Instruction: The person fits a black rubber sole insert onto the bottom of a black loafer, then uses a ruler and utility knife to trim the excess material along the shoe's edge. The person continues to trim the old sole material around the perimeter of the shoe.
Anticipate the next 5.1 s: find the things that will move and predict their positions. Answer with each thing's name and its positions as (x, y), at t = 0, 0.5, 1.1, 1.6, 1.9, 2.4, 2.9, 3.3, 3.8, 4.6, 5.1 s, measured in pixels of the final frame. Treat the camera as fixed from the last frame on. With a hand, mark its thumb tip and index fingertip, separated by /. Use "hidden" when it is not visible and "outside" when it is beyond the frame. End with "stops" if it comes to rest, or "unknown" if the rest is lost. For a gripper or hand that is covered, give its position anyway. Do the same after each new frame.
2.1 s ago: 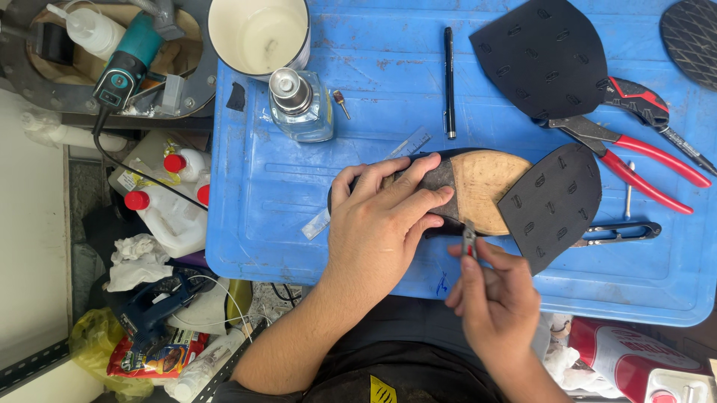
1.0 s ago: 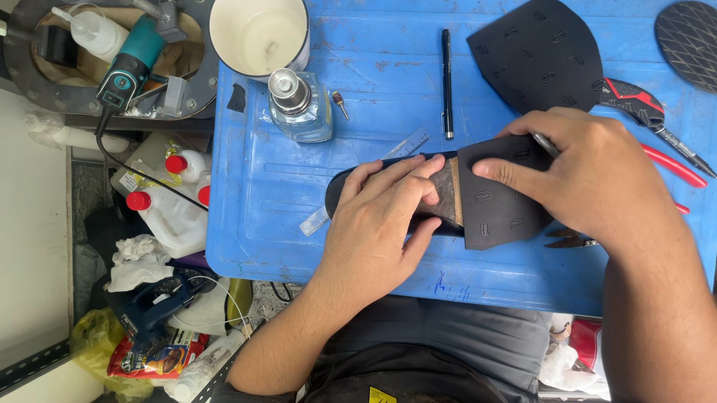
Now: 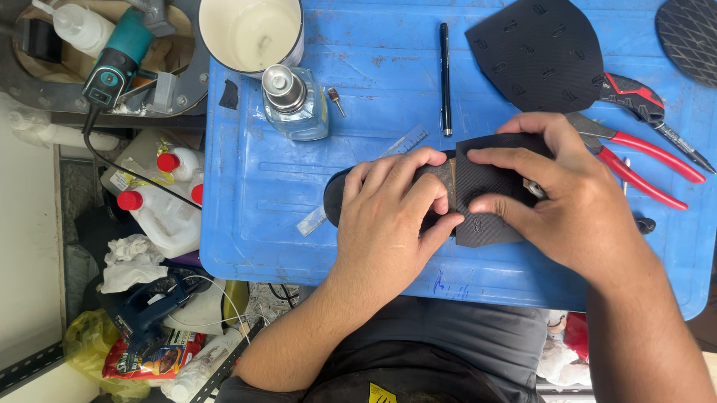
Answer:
black loafer with tan exposed sole: (441, 193) (437, 190) (442, 189) (440, 189) (439, 186) (442, 192) (433, 190) (433, 186) (435, 196) (414, 172) (401, 174)
black rubber half sole: (510, 190) (501, 184) (508, 183) (502, 183) (499, 182) (510, 187) (495, 149) (497, 148) (499, 150) (544, 179) (481, 126)
slim silver and red snap-off cutter: (537, 188) (522, 182) (511, 239) (502, 231) (494, 238) (503, 305) (504, 256) (503, 254) (512, 261) (631, 239) (554, 164)
left hand: (458, 222)/(434, 212) (454, 221)/(430, 214) (460, 211)/(462, 168) (454, 207)/(455, 172) (454, 205)/(454, 170) (457, 213)/(454, 170) (450, 201)/(432, 161) (451, 199)/(432, 157) (447, 221)/(430, 149) (434, 207)/(378, 121) (418, 206)/(361, 120)
right hand: (471, 209)/(475, 155) (470, 196)/(467, 161) (465, 231)/(471, 204) (463, 222)/(472, 205) (456, 220)/(467, 205) (475, 284)/(478, 269) (475, 213)/(484, 235) (466, 206)/(478, 235) (500, 205)/(493, 225) (582, 225)/(596, 227) (533, 173)/(529, 141)

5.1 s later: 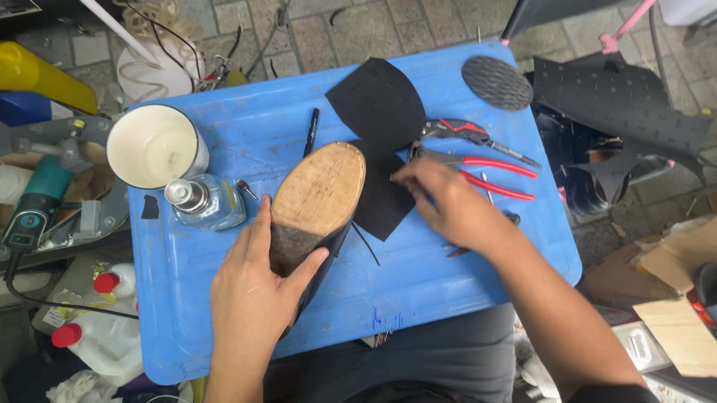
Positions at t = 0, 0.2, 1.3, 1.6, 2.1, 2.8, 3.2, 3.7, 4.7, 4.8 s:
black loafer with tan exposed sole: (305, 227) (288, 224) (308, 228) (317, 232) stops
slim silver and red snap-off cutter: (419, 189) (426, 214) (407, 215) stops
red and black folding utility knife: (455, 130) (455, 130) (480, 215) (387, 286) (377, 289) (377, 288) (374, 286) (379, 288) stops
left hand: (326, 249)/(261, 194) (310, 251)/(242, 197) (327, 263)/(276, 184) (326, 276)/(294, 187) (329, 271)/(298, 184) (331, 269)/(299, 183) (330, 270)/(302, 182) stops
right hand: (418, 199)/(404, 176) (419, 225)/(410, 213) (490, 225)/(483, 201) (384, 272)/(374, 274) (374, 267)/(360, 270) (370, 266)/(359, 271) (367, 264)/(356, 266) (369, 266)/(360, 269) (363, 264)/(357, 279) (363, 265)/(358, 280)

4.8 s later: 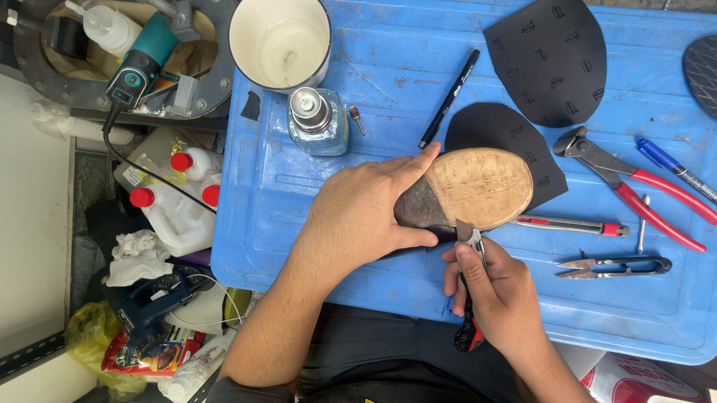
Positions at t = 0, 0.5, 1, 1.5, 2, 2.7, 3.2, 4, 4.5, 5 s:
black loafer with tan exposed sole: (437, 199) (438, 197) (438, 197) (438, 198) (438, 197) (438, 197) (436, 197) (436, 198) (458, 199) (462, 199)
red and black folding utility knife: (472, 283) (469, 280) (468, 279) (468, 280) (467, 279) (470, 280) (471, 278) (486, 285) (497, 277) (482, 282)
left hand: (432, 249)/(437, 141) (432, 246)/(437, 138) (431, 247)/(437, 139) (430, 248)/(437, 138) (430, 247)/(436, 139) (431, 247)/(437, 137) (430, 247)/(434, 139) (432, 249)/(434, 139) (448, 238)/(451, 232) (466, 213)/(450, 193)
right hand: (462, 249)/(445, 260) (461, 245)/(443, 258) (459, 243)/(442, 257) (459, 243)/(443, 258) (455, 240)/(443, 257) (457, 240)/(444, 259) (456, 243)/(446, 259) (483, 247)/(460, 265) (506, 244)/(475, 255) (476, 251)/(454, 257)

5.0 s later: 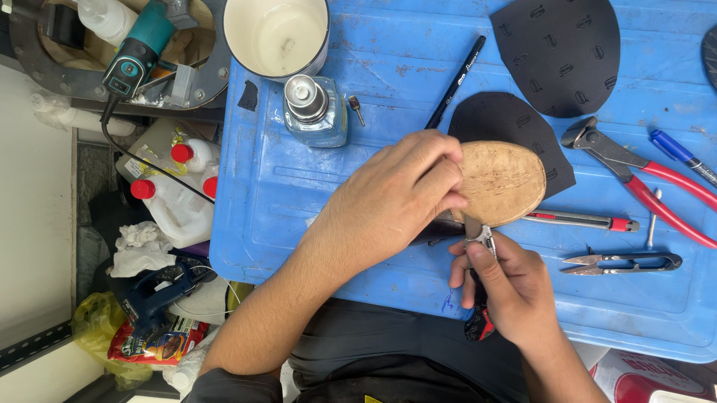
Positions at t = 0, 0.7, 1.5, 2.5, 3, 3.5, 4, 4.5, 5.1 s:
black loafer with tan exposed sole: (462, 193) (451, 192) stops
red and black folding utility knife: (482, 278) (477, 275) (469, 273) (470, 274) (464, 271) (471, 272) (474, 274) (478, 275) (484, 276)
left hand: (465, 206)/(450, 186) (421, 219)/(463, 130) (425, 217)/(462, 128) (422, 216)/(460, 130) (426, 218)/(463, 129) stops
right hand: (476, 246)/(454, 252) (463, 240)/(450, 252) (464, 237)/(447, 251) (456, 236)/(446, 254) (458, 233)/(445, 249) stops

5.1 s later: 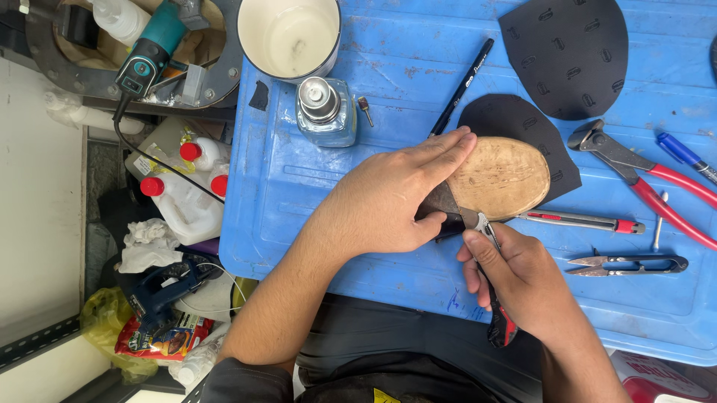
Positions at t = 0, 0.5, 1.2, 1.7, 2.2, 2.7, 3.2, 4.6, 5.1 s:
red and black folding utility knife: (492, 276) (493, 276) (480, 252) (478, 237) (474, 231) (474, 232) (490, 240) (478, 242) (480, 238)
right hand: (471, 234)/(462, 262) (475, 234)/(463, 256) (463, 245)/(476, 255) (463, 245)/(481, 258) (461, 238)/(480, 251) (461, 236)/(477, 252) (469, 232)/(469, 243) (462, 243)/(480, 256) (462, 231)/(465, 243)

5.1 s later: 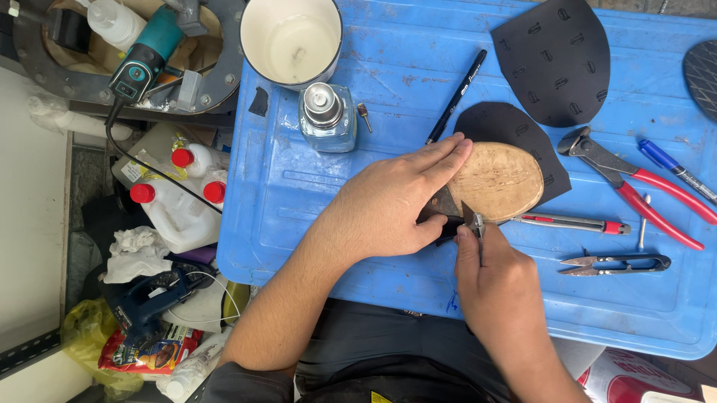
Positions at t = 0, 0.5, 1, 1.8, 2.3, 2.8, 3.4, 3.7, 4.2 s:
red and black folding utility knife: (478, 241) (486, 253) (478, 241) (495, 279) (498, 281) (492, 287) (484, 286) (484, 289) (503, 276)
right hand: (461, 234)/(463, 246) (464, 250)/(474, 263) (460, 239)/(472, 257) (468, 244)/(459, 263) (467, 243)/(458, 263) (475, 241)/(452, 257) (468, 241)/(447, 257) (473, 237)/(446, 257) (489, 255)/(507, 218)

